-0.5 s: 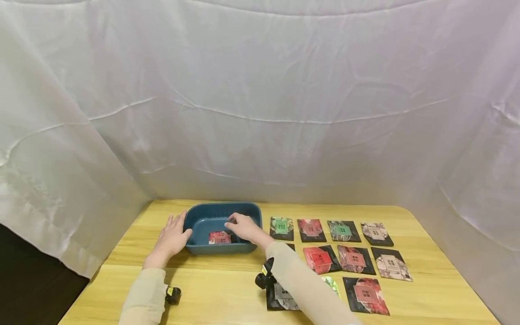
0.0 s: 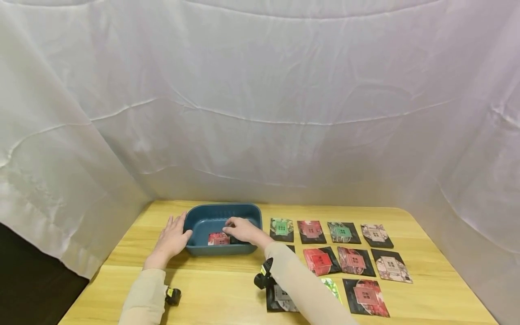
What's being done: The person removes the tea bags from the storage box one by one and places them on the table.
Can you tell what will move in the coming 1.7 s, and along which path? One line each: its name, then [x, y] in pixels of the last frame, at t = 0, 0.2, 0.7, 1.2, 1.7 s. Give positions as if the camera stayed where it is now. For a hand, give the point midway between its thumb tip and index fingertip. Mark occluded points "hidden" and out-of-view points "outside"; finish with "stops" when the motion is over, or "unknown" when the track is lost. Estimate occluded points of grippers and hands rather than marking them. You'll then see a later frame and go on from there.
red and black tea bag packet: [222, 239] [221, 238] [221, 236] [225, 234] [233, 226]
right hand: [225, 228] [226, 227] [229, 229] [232, 223] [244, 215]

